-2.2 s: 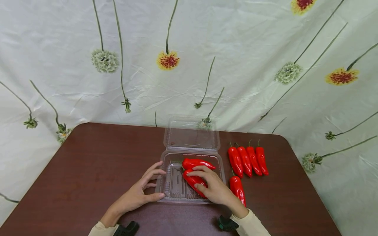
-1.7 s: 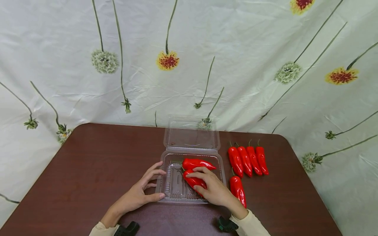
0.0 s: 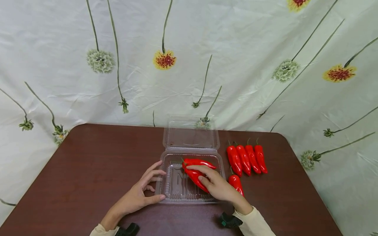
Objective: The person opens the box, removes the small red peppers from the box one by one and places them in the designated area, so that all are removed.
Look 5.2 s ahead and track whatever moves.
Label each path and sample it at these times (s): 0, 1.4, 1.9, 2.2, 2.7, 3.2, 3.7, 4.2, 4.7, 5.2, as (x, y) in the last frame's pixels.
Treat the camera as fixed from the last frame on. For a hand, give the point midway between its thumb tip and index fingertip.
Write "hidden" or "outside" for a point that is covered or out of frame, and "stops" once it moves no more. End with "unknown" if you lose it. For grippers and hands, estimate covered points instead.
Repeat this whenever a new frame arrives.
small red pepper: (197, 178) (229, 172) (246, 185) (250, 192) (250, 195) stops
right hand: (185, 172) (217, 166) (234, 174) (238, 180) (237, 183) (237, 185) (236, 185) (237, 184) stops

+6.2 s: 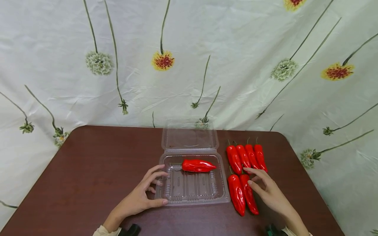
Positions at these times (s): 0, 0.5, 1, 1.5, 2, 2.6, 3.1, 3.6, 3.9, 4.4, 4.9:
small red pepper: (198, 166) (198, 166) (198, 166) (198, 166) (197, 166) (194, 174) (194, 179) (196, 180) (197, 178) (202, 171) (219, 163)
right hand: (237, 176) (224, 173) (209, 166) (194, 162) (186, 169) (185, 175) (184, 180) (186, 182) (187, 179) (192, 171) (211, 163)

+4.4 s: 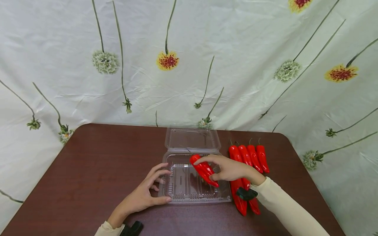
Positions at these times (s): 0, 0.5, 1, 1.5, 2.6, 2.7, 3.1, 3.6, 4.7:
small red pepper: (204, 170) (222, 163) (235, 168) (249, 176) (262, 191) stops
right hand: (195, 170) (213, 163) (227, 167) (240, 174) (251, 183) (250, 184) (249, 186) (248, 185) (252, 182)

